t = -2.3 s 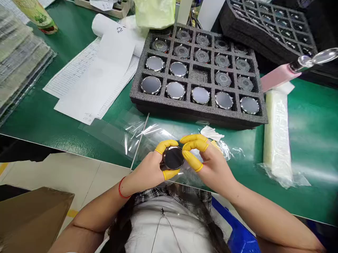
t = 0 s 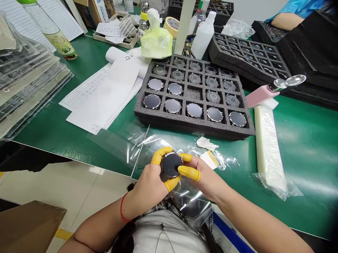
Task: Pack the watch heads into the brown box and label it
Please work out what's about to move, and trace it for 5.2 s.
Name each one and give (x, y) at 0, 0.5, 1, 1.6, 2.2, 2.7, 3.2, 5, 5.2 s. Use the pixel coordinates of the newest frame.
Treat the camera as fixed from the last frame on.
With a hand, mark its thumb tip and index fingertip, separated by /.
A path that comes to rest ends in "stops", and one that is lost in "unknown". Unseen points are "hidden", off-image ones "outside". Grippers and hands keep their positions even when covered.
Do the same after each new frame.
round black watch head: (172, 165) (176, 168) (178, 168) (177, 169) (176, 169) (179, 174) (179, 174) (187, 166) (220, 118)
clear sheet of round protective films: (192, 202) (192, 201) (195, 203) (193, 203) (190, 208) (191, 210) (185, 204) (171, 196) (164, 163)
left hand: (176, 174)/(169, 148) (179, 174)/(174, 153) (181, 172)/(177, 152) (179, 175)/(178, 154) (180, 179)/(178, 155) (177, 182)/(181, 169) (180, 182)/(181, 171) (176, 180)/(179, 157) (165, 166)/(161, 145)

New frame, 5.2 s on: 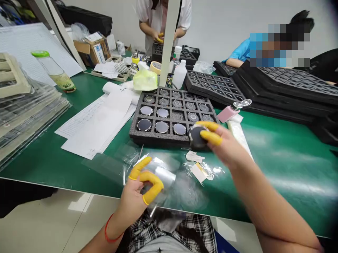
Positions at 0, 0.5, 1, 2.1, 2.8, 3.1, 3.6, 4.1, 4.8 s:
round black watch head: (198, 136) (178, 116) stops
round black watch head: (193, 117) hidden hidden (193, 117) (166, 184) (170, 194) (167, 194) (168, 202) (169, 205)
clear sheet of round protective films: (160, 180) (151, 178) (114, 173) (145, 211) (167, 216) (168, 220) (170, 223) (171, 226) (178, 229)
left hand: (161, 182)/(156, 162) (145, 164)/(135, 151) (102, 146)/(88, 137) (129, 217)/(130, 206) (180, 207)/(174, 172) (184, 209)/(185, 188) (180, 212)/(176, 183) (173, 221)/(176, 190) (176, 230)/(183, 196)
right hand: (194, 133)/(192, 129) (178, 113)/(177, 111) (143, 206)/(136, 184) (193, 115)/(195, 116) (179, 192)/(168, 195) (174, 194)/(157, 194) (173, 202)/(161, 204) (175, 206)/(166, 213) (174, 208)/(171, 220)

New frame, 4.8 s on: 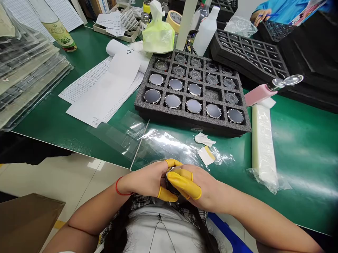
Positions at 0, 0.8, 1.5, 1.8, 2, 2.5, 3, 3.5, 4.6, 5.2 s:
round black watch head: (170, 181) (161, 196) (170, 169) (172, 169) (170, 170) (172, 167) (170, 164) (153, 148) (158, 147) (173, 165)
small white wiping cloth: (204, 140) (204, 140) (173, 162) (178, 160) (170, 164) (187, 166) (179, 161) (199, 137) stops
clear sheet of round protective films: (177, 203) (185, 208) hidden hidden hidden hidden hidden (169, 155) (175, 170) (189, 177)
left hand: (175, 203)/(186, 175) (156, 236)/(175, 184) (181, 183)/(176, 155) (182, 182)/(178, 156) (183, 185)/(182, 158) (181, 183)/(178, 156) (179, 176)/(173, 153) (169, 156)/(150, 134) (171, 156)/(160, 139) (181, 177)/(179, 152)
right hand: (176, 186)/(171, 194) (189, 157)/(179, 152) (177, 176)/(164, 169) (185, 168)/(172, 164) (175, 175)/(161, 170) (195, 168)/(182, 170) (186, 166)/(169, 162) (183, 164)/(180, 144) (191, 169)/(185, 176) (183, 162)/(186, 165)

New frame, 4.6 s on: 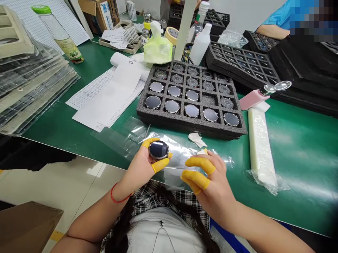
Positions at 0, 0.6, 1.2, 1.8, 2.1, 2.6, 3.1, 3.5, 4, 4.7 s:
round black watch head: (158, 150) (173, 166) (174, 167) stops
clear sheet of round protective films: (175, 171) (189, 178) stops
left hand: (171, 158)/(161, 142) (181, 178)/(179, 154) stops
right hand: (190, 169)/(184, 176) (182, 162)/(185, 166) (180, 160)/(182, 164) stops

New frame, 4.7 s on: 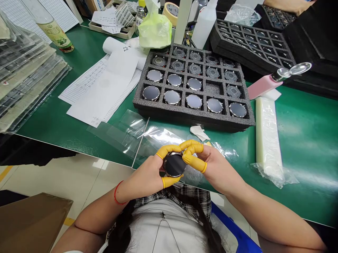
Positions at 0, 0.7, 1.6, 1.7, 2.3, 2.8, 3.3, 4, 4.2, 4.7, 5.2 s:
round black watch head: (174, 164) (174, 162) (172, 158) (172, 158) (176, 162) (174, 160) (175, 161) (175, 159) (174, 158) (175, 155) (174, 155)
clear sheet of round protective films: (191, 176) (190, 177) hidden hidden hidden (176, 187) (175, 187) (172, 188) (165, 187) (166, 186) (161, 187)
left hand: (183, 176)/(181, 151) (183, 174)/(180, 151) (182, 170)/(173, 144) (182, 169)/(171, 142) (182, 172)/(173, 146) (177, 165)/(177, 145) (182, 158)/(181, 151) (186, 161)/(180, 150) (187, 159)/(181, 151) (184, 152)/(180, 150) (181, 145)/(181, 149)
right hand: (180, 156)/(184, 162) (182, 155)/(183, 152) (176, 160)/(171, 162) (174, 166)/(167, 160) (174, 158)/(180, 168) (174, 167)/(172, 170) (174, 171)/(169, 171) (176, 165)/(169, 170) (175, 164)/(168, 170) (175, 159)/(169, 163) (174, 159)/(170, 165)

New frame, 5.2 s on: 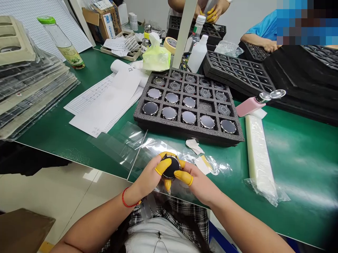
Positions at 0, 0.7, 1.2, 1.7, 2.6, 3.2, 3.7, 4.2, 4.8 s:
round black watch head: (170, 167) (171, 169) (172, 169) (187, 141) (206, 105) stops
round black watch head: (223, 110) (223, 110) (223, 110) (223, 110) (223, 110) (168, 177) (168, 188) (161, 184) (164, 180)
small white wiping cloth: (194, 146) (194, 146) (194, 146) (194, 146) (194, 146) (194, 146) (194, 146) (194, 146) (283, 92)
clear sheet of round protective films: (156, 200) (157, 199) (157, 200) (171, 187) (175, 177) (178, 168) (177, 168) (176, 168) (181, 172)
left hand: (177, 158)/(177, 162) (178, 161)/(178, 164) (178, 160)/(179, 164) (168, 166)/(181, 162) (164, 190)/(170, 181) (178, 199)/(178, 161) (181, 202)/(188, 191) (170, 196)/(167, 164) (175, 190)/(168, 163)
right hand: (169, 172)/(165, 178) (167, 178)/(166, 179) (166, 179)/(166, 181) unknown

